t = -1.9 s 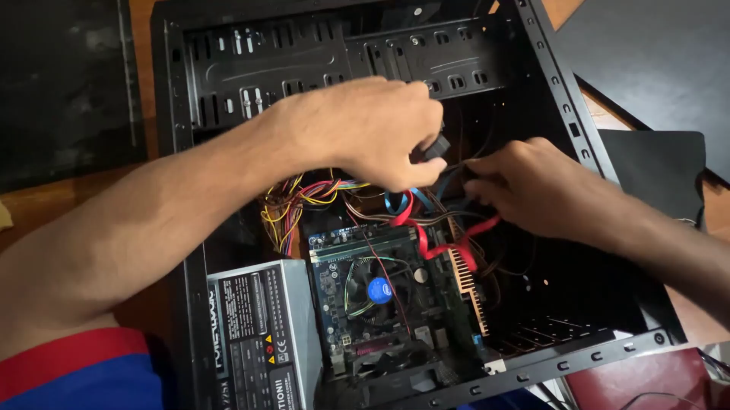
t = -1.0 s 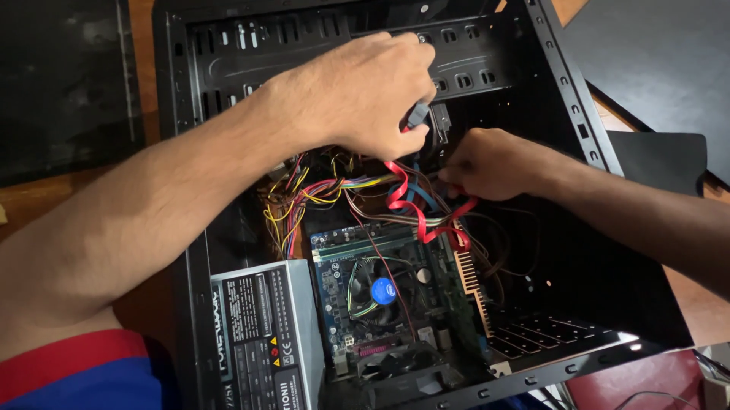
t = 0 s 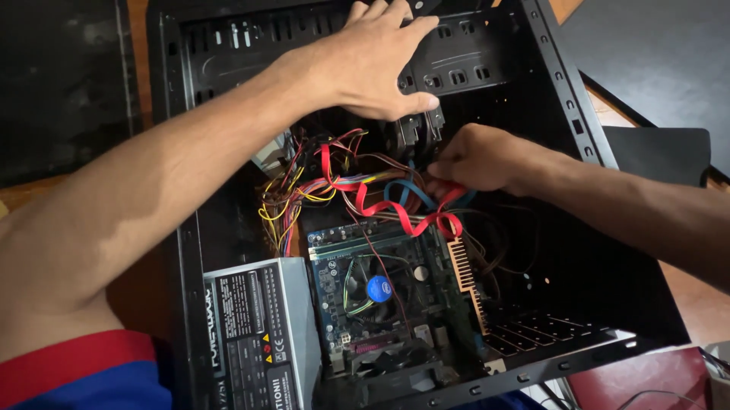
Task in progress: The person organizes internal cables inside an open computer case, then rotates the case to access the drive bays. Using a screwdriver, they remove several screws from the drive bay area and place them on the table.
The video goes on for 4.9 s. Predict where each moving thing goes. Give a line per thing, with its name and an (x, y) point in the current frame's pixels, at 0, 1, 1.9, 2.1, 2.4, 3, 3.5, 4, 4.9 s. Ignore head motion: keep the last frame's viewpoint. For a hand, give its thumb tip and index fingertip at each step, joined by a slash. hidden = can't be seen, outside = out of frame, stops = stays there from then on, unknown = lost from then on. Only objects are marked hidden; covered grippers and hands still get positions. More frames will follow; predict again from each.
red SATA cable: (405, 222) (415, 261) (414, 265) (415, 270) (418, 266) stops
blue SATA cable: hidden hidden (444, 192) (452, 194) (461, 198) (469, 192) stops
left hand: (436, 105)/(434, 20) (429, 111)/(431, 29) (427, 109)/(429, 32) (428, 113)/(431, 32) (428, 113)/(431, 32) (429, 112)/(430, 32) (428, 117)/(433, 32) (424, 122)/(434, 29) (420, 125)/(439, 28)
right hand: (431, 170)/(427, 188) (440, 183)/(443, 174) (460, 184)/(442, 180) (450, 184)/(441, 168) (445, 178)/(447, 182) (435, 178)/(435, 176) (434, 176)/(435, 176) (431, 169)/(428, 171) (431, 172)/(437, 188)

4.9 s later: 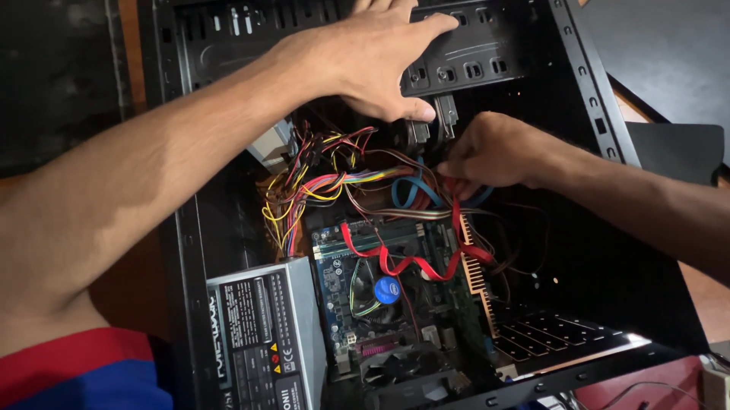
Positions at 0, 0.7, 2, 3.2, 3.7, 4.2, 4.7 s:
red SATA cable: (428, 269) (425, 268) (420, 265) (524, 234) (529, 200) (478, 196) (483, 223)
left hand: (432, 121)/(454, 17) (432, 121)/(445, 18) (430, 120)/(445, 8) (482, 114)/(501, 117) (525, 212)/(513, 236) (468, 239)/(434, 206) (436, 264)/(453, 249)
right hand: (441, 171)/(447, 188) (437, 180)/(461, 198) (412, 189)/(452, 202) (560, 190)/(573, 172) (565, 177)/(565, 159) (522, 202)/(516, 205) (512, 196)/(508, 225)

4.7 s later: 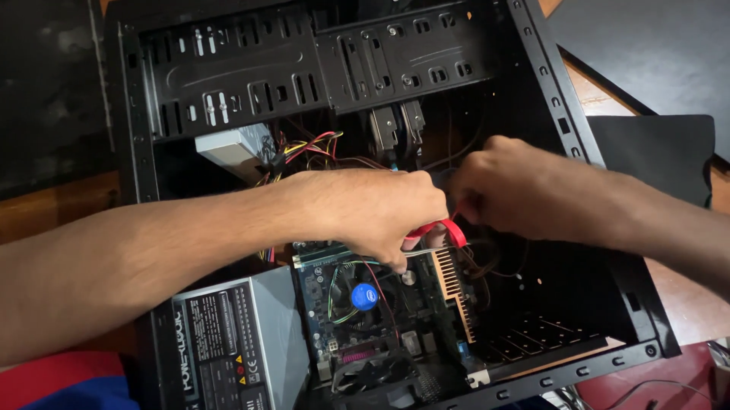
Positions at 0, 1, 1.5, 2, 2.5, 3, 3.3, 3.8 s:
red SATA cable: (447, 228) (432, 228) (431, 228) (431, 228) (433, 228) (432, 228) (434, 227) (419, 216)
left hand: (400, 271)/(419, 255) (395, 282)/(391, 257) (396, 279)/(382, 254) (395, 275)/(392, 248) (399, 277)/(385, 256) (396, 279)/(381, 256) (392, 281)/(383, 252) (381, 245)/(391, 222)
right hand: (479, 200)/(475, 229) (457, 205)/(461, 215) (449, 214)/(456, 219) (452, 215)/(456, 216) (450, 212)/(457, 217) (438, 217)/(450, 223) (432, 211)/(447, 216) (460, 211)/(457, 208)

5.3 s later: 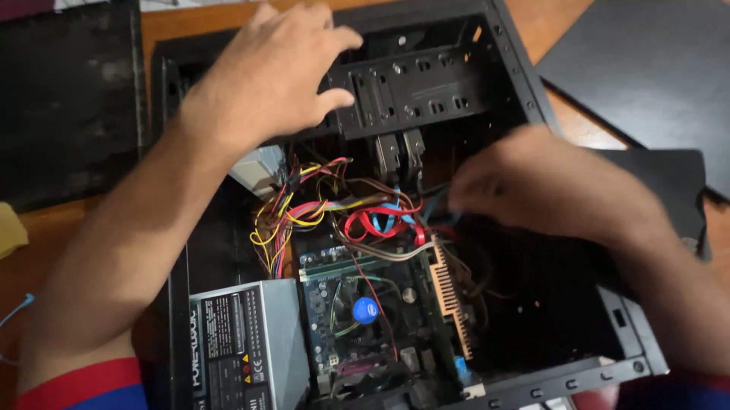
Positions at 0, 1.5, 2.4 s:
black mouse pad: (662, 188) (662, 188) (686, 369)
left hand: (349, 102)/(357, 40) (210, 74)/(191, 45) (186, 58)/(187, 42)
right hand: (468, 204)/(464, 212) (656, 286)/(667, 253) outside

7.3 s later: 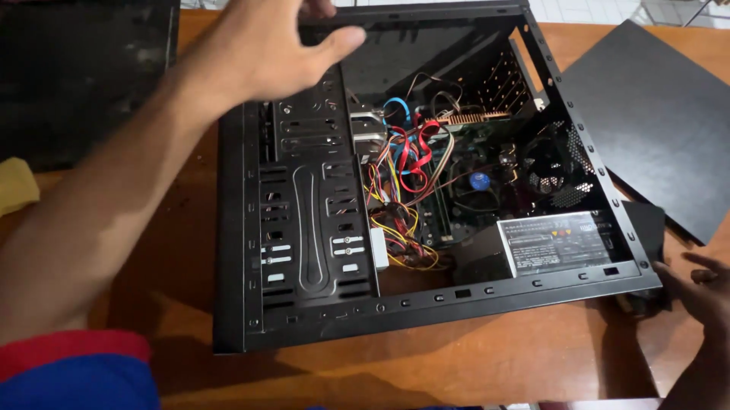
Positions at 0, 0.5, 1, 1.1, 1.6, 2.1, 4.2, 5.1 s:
black mouse pad: (648, 245) (679, 240) (562, 118) (504, 58) (476, 46) (499, 29) (511, 41) (538, 43)
left hand: (359, 40)/(330, 22) (447, 110)/(444, 83) (507, 1)/(529, 5) outside/(500, 15) (476, 23)/outside (484, 51)/outside (434, 31)/outside (373, 46)/outside
right hand: (652, 261)/(683, 262) (662, 254)/(663, 248) unknown

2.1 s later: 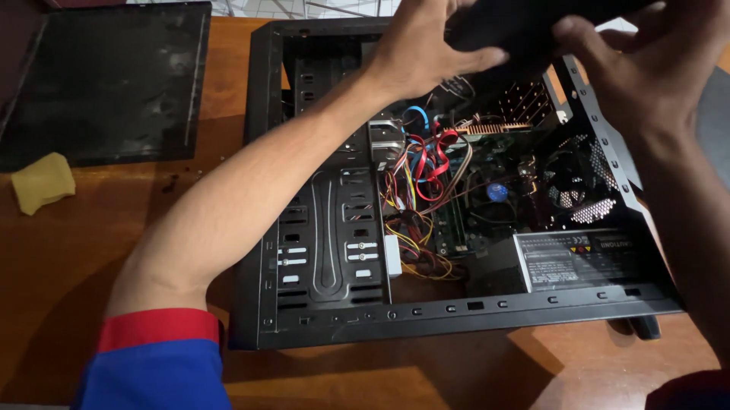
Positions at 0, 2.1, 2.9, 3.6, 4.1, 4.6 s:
black mouse pad: (519, 40) (531, 52) (559, 54) (543, 55) (510, 25) hidden
left hand: (503, 62)/(495, 5) (453, 41)/(473, 7) (392, 54)/outside (363, 32)/(346, 28) (358, 26)/(339, 42) outside/(329, 18)
right hand: (553, 16)/outside (613, 29)/(596, 16) (560, 78)/(546, 37) (524, 76)/(542, 73) (491, 36)/(497, 30) (555, 24)/(539, 19)

